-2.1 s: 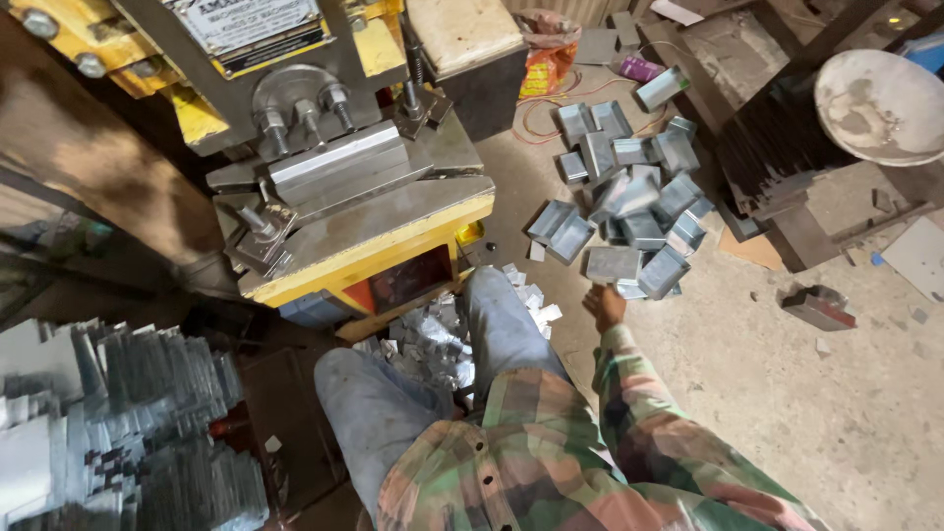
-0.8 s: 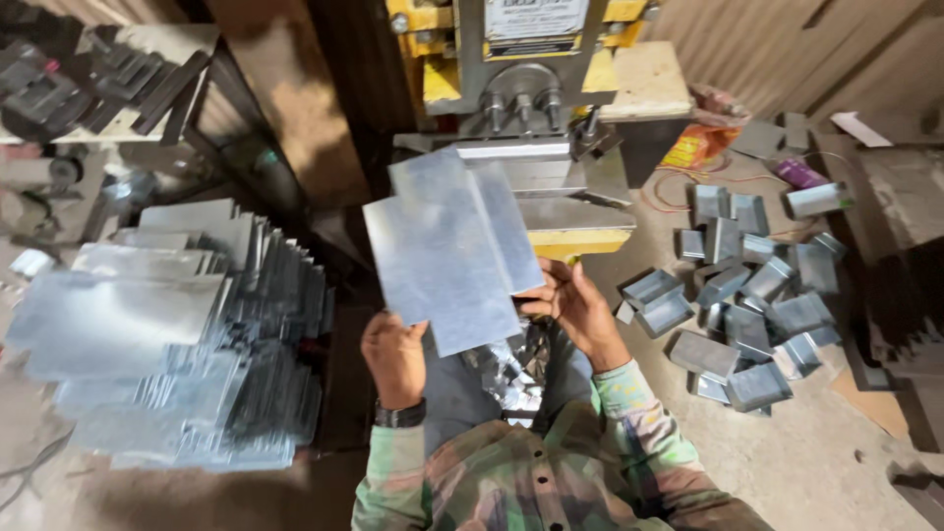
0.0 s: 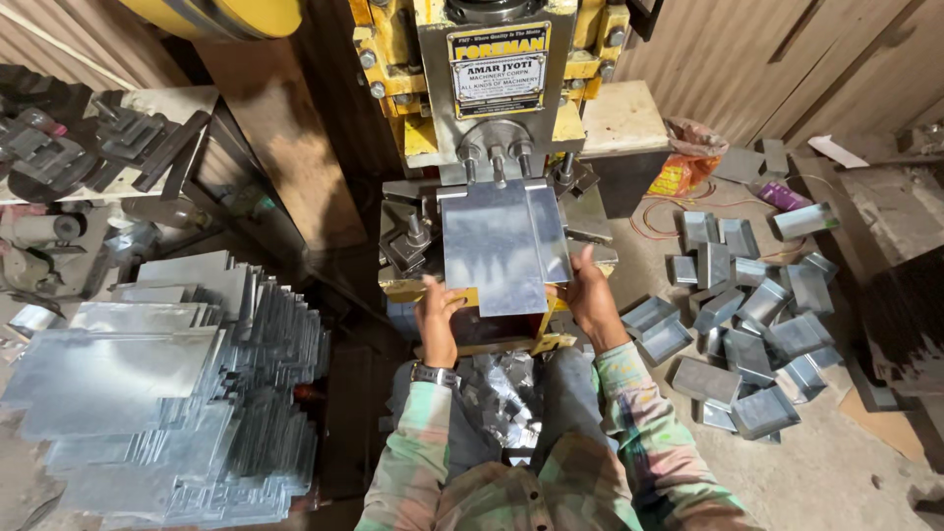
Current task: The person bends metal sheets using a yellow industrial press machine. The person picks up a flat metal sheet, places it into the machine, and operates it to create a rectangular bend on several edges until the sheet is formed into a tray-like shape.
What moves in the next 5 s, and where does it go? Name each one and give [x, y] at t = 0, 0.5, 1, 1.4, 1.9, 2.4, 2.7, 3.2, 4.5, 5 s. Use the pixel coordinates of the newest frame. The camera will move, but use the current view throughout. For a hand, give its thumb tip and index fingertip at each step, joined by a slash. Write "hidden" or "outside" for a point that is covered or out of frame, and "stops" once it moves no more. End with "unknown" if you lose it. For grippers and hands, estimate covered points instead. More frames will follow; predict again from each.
notched metal sheet bent into a tray: [499, 246] [504, 209] [542, 226] [529, 304] [495, 231] [508, 209] [518, 228] [510, 229] [505, 217] [503, 208]
left hand: [429, 283]/[451, 284] [439, 296]/[476, 270] [518, 273]/[517, 259] [427, 271]/[464, 271] [436, 267]/[453, 264] [401, 269]/[461, 250] [412, 287]/[456, 275] [404, 318]/[435, 304] [414, 324]/[455, 311] [377, 269]/[432, 261]
right hand: [588, 248]/[550, 251] [615, 241]/[549, 246] [641, 260]/[585, 265] [604, 293]/[585, 282] [561, 250]/[542, 246] [602, 233]/[547, 235] [580, 239]/[576, 237] [516, 259]/[509, 276] [513, 238]/[499, 240] [515, 228]/[500, 241]

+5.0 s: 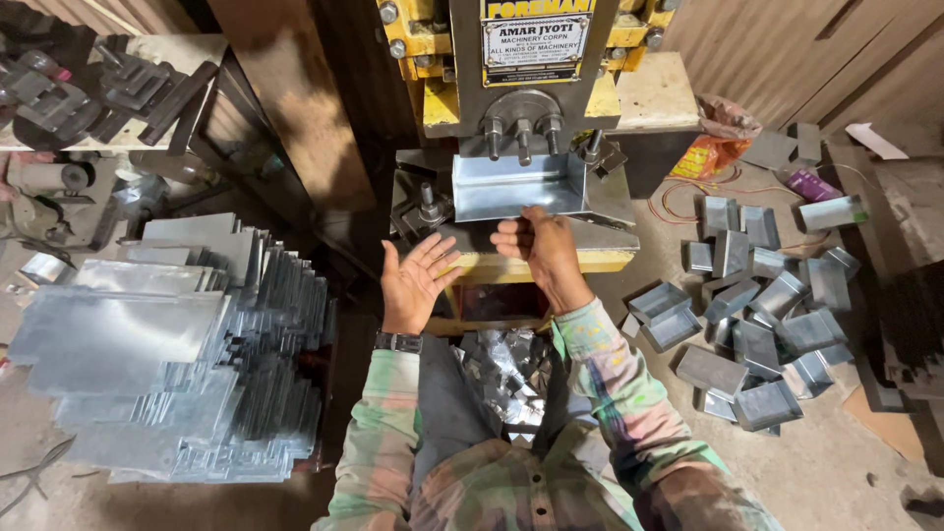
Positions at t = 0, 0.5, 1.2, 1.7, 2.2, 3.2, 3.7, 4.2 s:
notched metal sheet bent into a tray: [518, 186] [497, 222] [509, 204] [517, 188] [514, 187] [600, 280] [808, 321] [765, 325]
notched metal sheet bent into a tray: [118, 336] [118, 336] [118, 336] [118, 336] [118, 336] [118, 336] [118, 336] [139, 342]
left hand: [383, 244]/[441, 237] [403, 246]/[455, 240] [479, 224]/[487, 225] [460, 220]/[453, 218] [460, 216]/[451, 216] [533, 364]/[539, 327] [283, 354]/[277, 360] [148, 375]/[139, 402]
right hand: [528, 208]/[512, 220] [529, 247]/[526, 262] [579, 243]/[567, 229] [574, 222]/[575, 217] [573, 217]/[574, 214] [627, 290]/[643, 274] [798, 347]/[798, 355] [653, 375]/[642, 369]

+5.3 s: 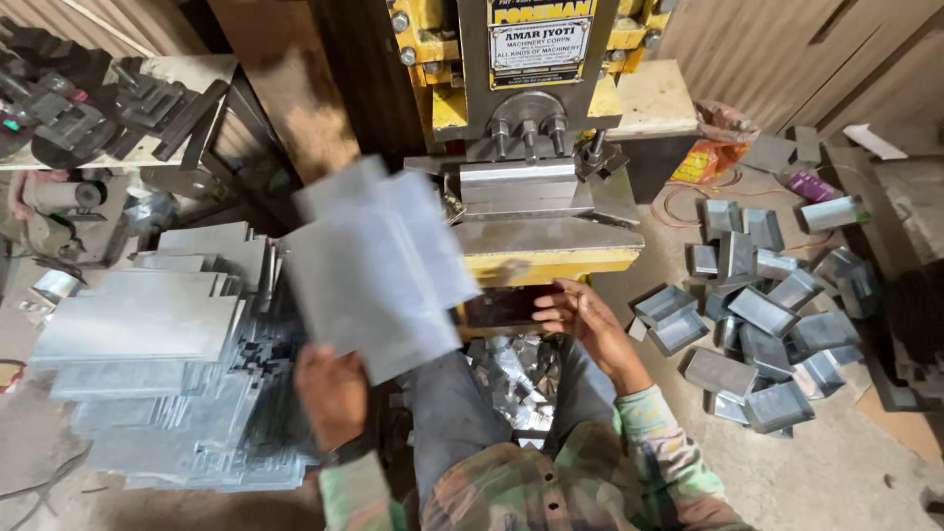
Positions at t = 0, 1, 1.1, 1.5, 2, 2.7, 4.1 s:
notched metal sheet bent into a tray: [378, 270] [525, 226] [523, 224] [532, 222] [539, 209] [526, 210] [539, 211]
left hand: [323, 357]/[321, 347] [461, 258]/[470, 255] [455, 260]/[467, 257] [444, 267]/[468, 254] [556, 258]/[551, 240] [477, 263]/[487, 262] [448, 285]/[471, 273]
right hand: [583, 294]/[554, 280] [597, 252]/[587, 238] [603, 247]/[585, 239] [642, 234]/[586, 232] [648, 235]/[590, 238] [576, 241]/[567, 238] [583, 250]/[572, 246]

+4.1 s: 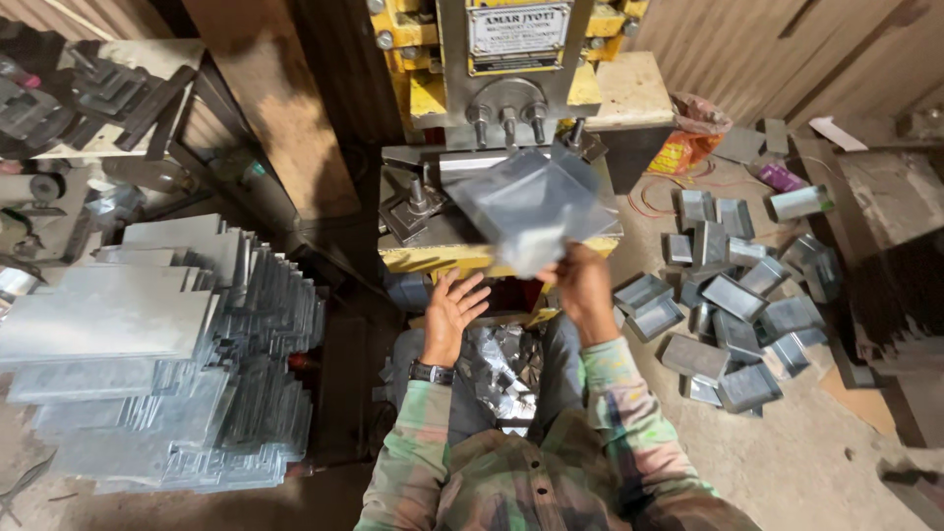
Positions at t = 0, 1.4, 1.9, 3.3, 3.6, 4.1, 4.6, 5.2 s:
notched metal sheet bent into a tray: [531, 207] [506, 180] [512, 214] [505, 174] [550, 260] [744, 307] [713, 311] [713, 311]
notched metal sheet bent into a tray: [103, 316] [103, 316] [103, 316] [103, 316] [103, 316] [103, 316] [164, 315] [111, 328]
left hand: [438, 279]/[460, 267] [423, 263]/[469, 257] [476, 226]/[481, 225] [483, 211]/[455, 178] [519, 342]/[511, 291] [258, 337]/[237, 342] [163, 344]/[147, 372] [114, 394]/[139, 407]
right hand: [573, 246]/[562, 242] [524, 202]/[520, 216] [601, 219]/[557, 219] [557, 202]/[573, 169] [613, 269]/[625, 257] [800, 334]/[809, 351] [680, 376]/[676, 373] [648, 330]/[642, 327]

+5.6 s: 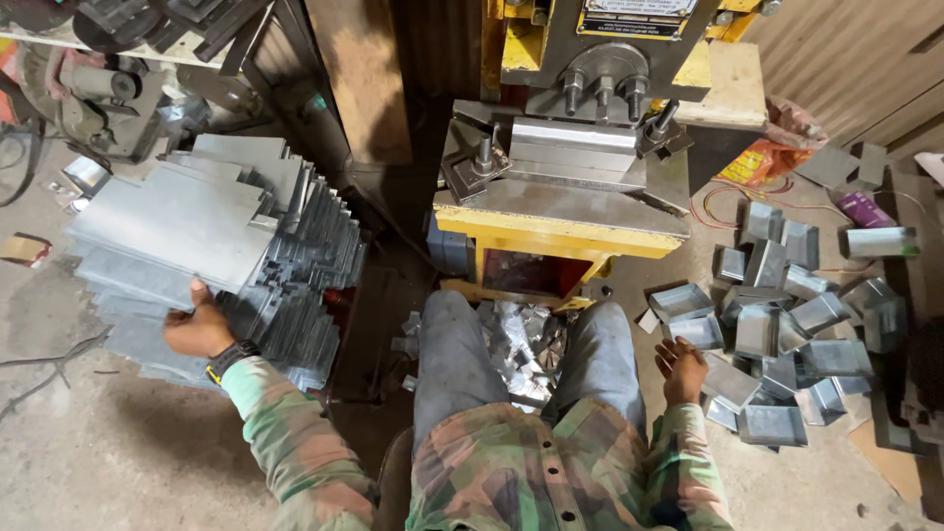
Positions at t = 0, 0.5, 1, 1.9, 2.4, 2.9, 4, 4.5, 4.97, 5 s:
notched metal sheet bent into a tray: [174, 226] [150, 278] [539, 243] [624, 223] [590, 221] [586, 196] [633, 262] [598, 190] [596, 179] [597, 178]
left hand: [199, 278]/[195, 312] [141, 332]/[156, 342] [439, 290]/[450, 287] [547, 270]/[542, 240] [507, 222]/[514, 217] [503, 228]/[511, 232] [550, 213]/[564, 218] [493, 206]/[515, 210] [490, 189]/[517, 200] [485, 189]/[518, 199]
right hand: [685, 333]/[677, 325] [677, 325]/[671, 318] [650, 292]/[612, 273] [621, 298]/[618, 289] [635, 247]/[626, 233] [639, 216]/[615, 207] [712, 248]/[663, 241] [644, 220]/[634, 206] [674, 202]/[633, 196] [679, 200]/[633, 194]

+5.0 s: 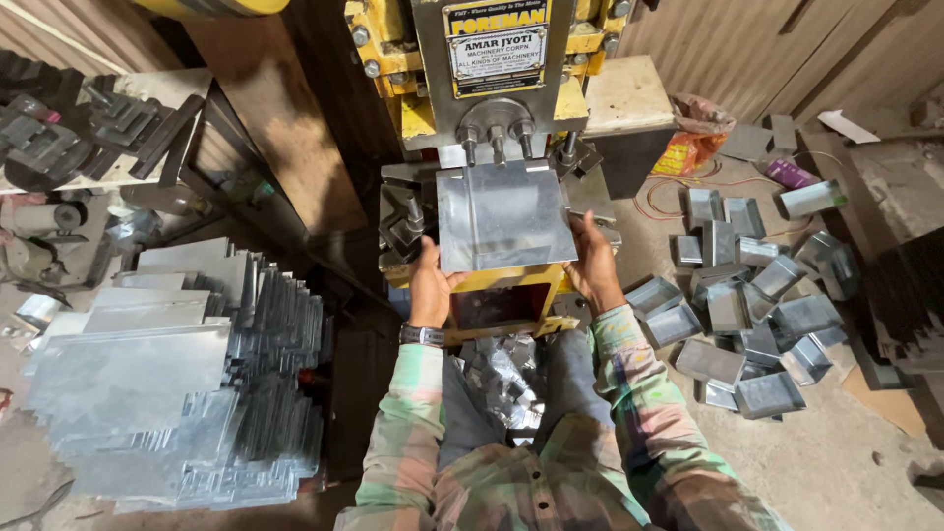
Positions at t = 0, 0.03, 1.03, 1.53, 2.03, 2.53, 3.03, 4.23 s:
notched metal sheet bent into a tray: [503, 215] [503, 215] [540, 217] [511, 208] [501, 204] [500, 195] [511, 271] [498, 190]
left hand: [423, 240]/[454, 243] [419, 240]/[454, 242] [410, 280]/[449, 274] [428, 306]/[456, 302] [423, 310]/[455, 306] [429, 291]/[468, 289] [438, 252]/[452, 249] [446, 227]/[439, 227]
right hand: [592, 217]/[556, 219] [596, 215]/[556, 217] [571, 256]/[569, 249] [515, 239]/[507, 251] [529, 229]/[499, 226] [510, 213]/[493, 215] [570, 231]/[539, 238] [556, 218]/[559, 219]

